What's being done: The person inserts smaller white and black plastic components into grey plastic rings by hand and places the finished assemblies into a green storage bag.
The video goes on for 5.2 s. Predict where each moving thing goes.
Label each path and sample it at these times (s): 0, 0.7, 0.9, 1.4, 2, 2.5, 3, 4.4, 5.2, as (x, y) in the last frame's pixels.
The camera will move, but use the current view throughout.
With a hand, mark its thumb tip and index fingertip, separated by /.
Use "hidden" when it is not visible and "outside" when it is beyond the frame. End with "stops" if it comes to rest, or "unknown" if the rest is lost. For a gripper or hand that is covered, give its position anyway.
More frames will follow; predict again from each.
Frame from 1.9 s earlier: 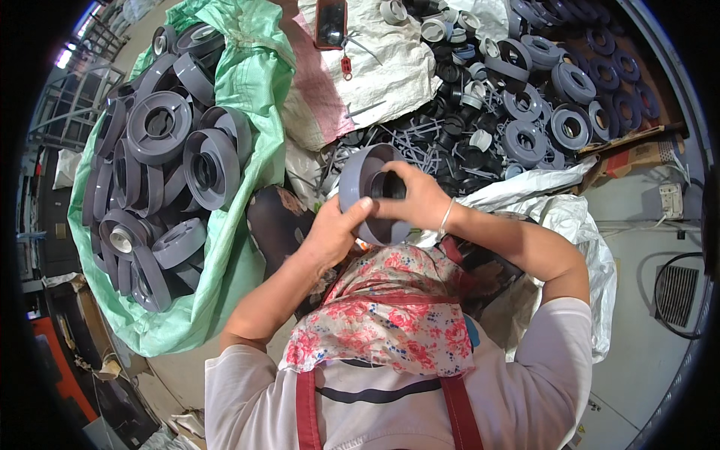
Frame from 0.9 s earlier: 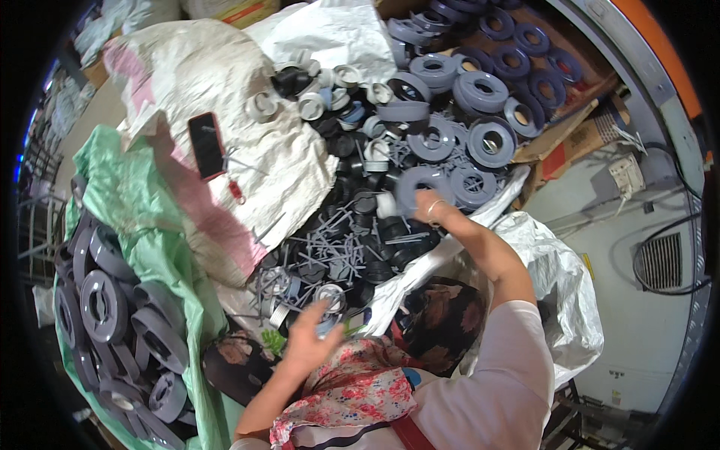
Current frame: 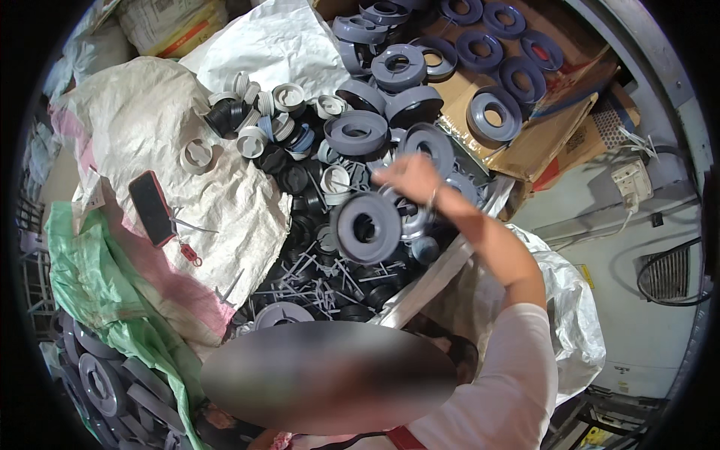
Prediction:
green woven storage bag: (118, 332) (118, 332) (118, 332) (118, 332) (118, 332) (118, 332) (140, 425) outside outside
grey plastic ring: (367, 228) (327, 253) hidden hidden hidden hidden hidden hidden hidden
grey plastic ring: hidden (359, 201) (326, 235) (345, 318) (345, 318) (345, 318) hidden hidden hidden
grey plastic ring: (398, 67) (398, 67) (398, 67) (393, 93) (347, 204) hidden hidden hidden hidden
grey plastic ring: hidden hidden hidden hidden hidden hidden hidden (144, 385) (155, 438)
left hand: (368, 389)/(362, 362) (364, 390)/(360, 363) (367, 391)/(361, 363) (352, 390)/(357, 373) (366, 393)/(362, 363) (349, 383)/(341, 355) outside (137, 388)/(117, 380) outside
right hand: (380, 188)/(394, 180) (374, 219)/(362, 180) (358, 216)/(348, 189) (395, 105)/(419, 113) (417, 175)/(439, 155) (380, 189)/(384, 170) (151, 326)/(164, 315) outside/(192, 440) (187, 436)/(181, 416)

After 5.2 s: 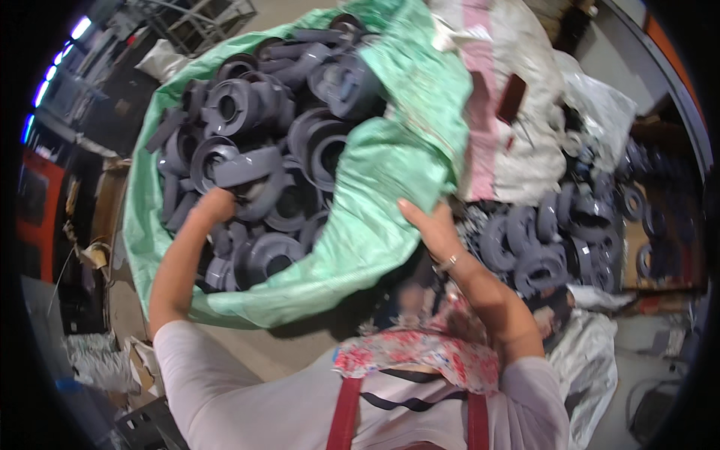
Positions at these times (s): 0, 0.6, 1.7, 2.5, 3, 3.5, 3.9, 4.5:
green woven storage bag: (309, 169) (363, 225) stops
grey plastic ring: hidden (507, 213) (439, 235) (461, 263) (395, 221) (287, 155) stops
white threaded insert: hidden hidden (483, 235) (476, 268) (398, 218) (287, 150) stops
grey plastic ring: hidden (510, 245) (510, 245) (510, 245) (499, 236) (455, 243) (438, 238) (473, 264)
pale grey threaded insert: hidden hidden hidden hidden hidden hidden (467, 229) (480, 266)
left hand: (229, 202)/(230, 189) (472, 299)/(470, 287) (450, 249)/(449, 240) (466, 277)/(468, 263) (480, 267)/(458, 200) (439, 244)/(443, 238) (448, 252)/(443, 246) (465, 270)/(466, 259)
right hand: (399, 206)/(402, 193) (505, 236)/(518, 218) (488, 227)/(490, 225) (480, 283)/(479, 250) (484, 255)/(501, 237) (468, 221)/(466, 219) (462, 245)/(466, 243) (483, 285)/(476, 254)

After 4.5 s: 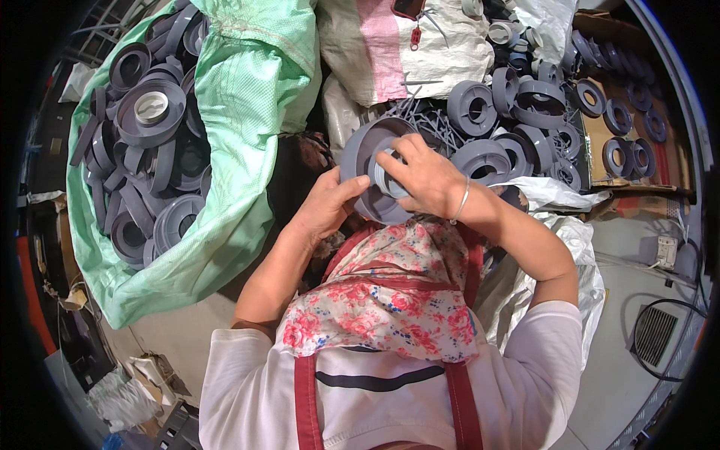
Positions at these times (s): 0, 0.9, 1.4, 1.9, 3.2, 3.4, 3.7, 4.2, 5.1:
grey plastic ring: (380, 170) (383, 174) (282, 103) (178, 44) stops
pale grey threaded insert: (389, 171) (393, 176) (288, 104) (181, 46) stops
grey plastic ring: (480, 164) (480, 164) (475, 167) (359, 135) (386, 164) (384, 168) (387, 179) (392, 194) (378, 149)
black threaded insert: hidden hidden hidden hidden (399, 166) (397, 171) (398, 184) (401, 199) hidden
left hand: (366, 177)/(374, 167) (377, 193)/(378, 171) (275, 129)/(210, 60) (367, 178)/(349, 138) (389, 189)/(383, 171) (381, 186)/(378, 170) (377, 177)/(382, 170) (377, 182)/(389, 180) (392, 193)/(373, 141)
right hand: (404, 195)/(380, 157) (400, 200)/(388, 155) (479, 162)/(474, 133) (399, 148)/(402, 151) (396, 167)/(391, 158) (403, 189)/(398, 146) (407, 195)/(387, 179) (414, 209)/(395, 197) (419, 139)/(397, 168)

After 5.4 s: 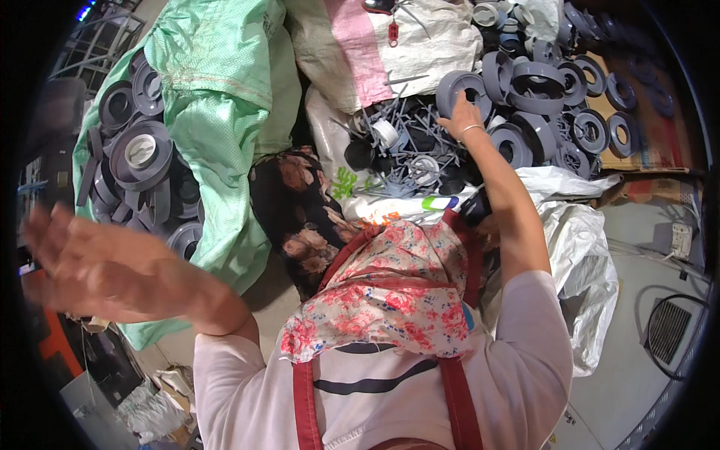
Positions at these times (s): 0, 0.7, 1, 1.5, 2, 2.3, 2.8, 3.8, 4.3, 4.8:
grey plastic ring: (297, 143) (134, 115) (134, 115) (134, 115) (134, 115) (134, 115) (134, 115) hidden hidden hidden
grey plastic ring: (464, 98) (349, 164) (367, 162) (372, 175) (359, 152) (359, 160) (343, 147) (144, 102) stops
white threaded insert: (385, 134) (383, 134) (379, 153) (387, 174) (380, 154) (376, 161) (363, 151) (152, 97) stops
grey plastic ring: (497, 77) (497, 77) (497, 77) (497, 77) (497, 77) (497, 77) (497, 77) (469, 101) (331, 160) (382, 172)
left hand: (148, 196)/(68, 168) (321, 170)/(329, 160) (355, 167)/(360, 157) (365, 194)/(364, 171) (377, 208)/(357, 156) (350, 165)/(353, 155) (360, 196)/(339, 154) (360, 162)/(351, 154) (343, 164)/(335, 159) (366, 173)/(376, 166)
right hand: (442, 118)/(460, 95) (388, 131)/(397, 129) (392, 175)/(395, 156) (385, 191)/(386, 157) (384, 152)/(366, 170) (380, 187)/(387, 137) (394, 164)/(396, 172) (444, 122)/(449, 123) (398, 154)/(398, 153) (394, 194)/(388, 146)

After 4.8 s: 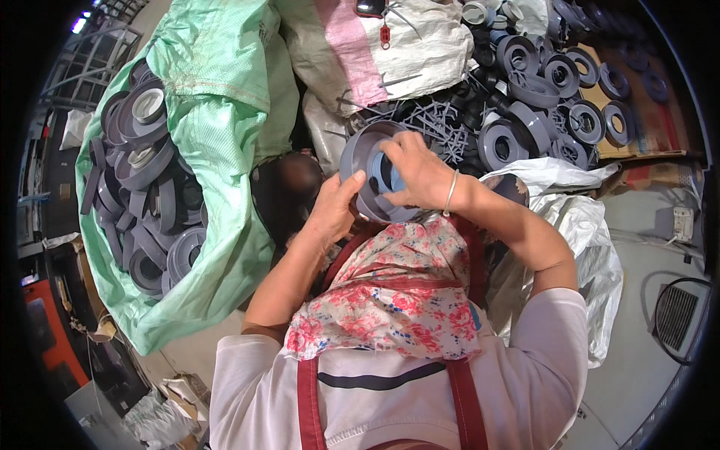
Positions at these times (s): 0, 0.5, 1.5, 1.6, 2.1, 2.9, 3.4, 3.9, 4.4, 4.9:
grey plastic ring: (379, 171) (370, 163) (182, 177) stops
blue threaded insert: (389, 172) (388, 164) (189, 177) stops
grey plastic ring: hidden hidden (351, 188) (350, 187) (375, 166) (371, 170) (356, 179) (362, 179) (230, 100) (150, 108)
white threaded insert: hidden hidden hidden hidden (379, 157) (385, 166) (372, 179) (375, 177) (264, 136) (158, 105)
grey plastic ring: (502, 146) (502, 146) (502, 146) (502, 146) (502, 146) (502, 146) (502, 146) (502, 146) (502, 146) (359, 167)
left hand: (362, 171)/(372, 164) (371, 182)/(365, 167) (352, 182)/(352, 180) (353, 183)/(350, 179) (358, 171)/(365, 162) (370, 194)/(369, 172) (336, 170)/(349, 169) (353, 192)/(356, 175) (265, 169)/(225, 144) (342, 154)/(351, 159)
right hand: (392, 191)/(383, 145) (384, 181)/(392, 159) (358, 135)/(362, 132) (358, 132)/(362, 128) (388, 185)/(384, 162) (375, 181)/(391, 146) (383, 201)/(373, 154) (376, 200)/(372, 151) (385, 152)/(403, 145) (375, 197)/(370, 171)

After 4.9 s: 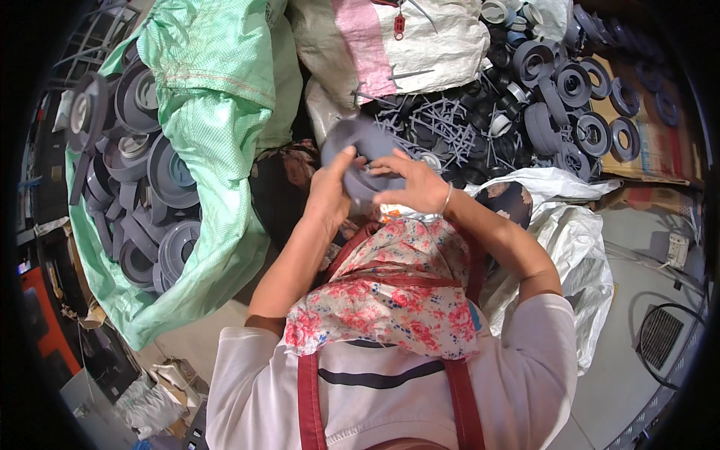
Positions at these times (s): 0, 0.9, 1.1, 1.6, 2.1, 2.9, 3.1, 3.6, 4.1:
grey plastic ring: (362, 161) (381, 172) (378, 178) (374, 162) (68, 137) (134, 136) stops
black threaded insert: hidden (390, 169) (387, 178) (386, 161) (56, 135) (135, 135) stops
grey plastic ring: (539, 129) (539, 129) (539, 129) (539, 129) (539, 129) (366, 158) (355, 156) (395, 163) (383, 182)
black threaded insert: hidden hidden hidden hidden hidden hidden hidden (403, 160) (395, 177)
left hand: (349, 150)/(357, 154) (368, 172)/(376, 165) (361, 177)/(372, 170) (384, 193)/(372, 167) (201, 176)/(156, 115) (373, 174)/(367, 170) (363, 172)/(356, 165) (365, 160)/(382, 157) (370, 189)/(378, 175)
right hand: (380, 197)/(376, 168) (396, 193)/(394, 142) (401, 206)/(380, 162) (400, 151)/(400, 185) (525, 138)/(546, 132) (411, 116)/(404, 110) (421, 113)/(417, 105) (403, 151)/(410, 131) (389, 203)/(399, 160)

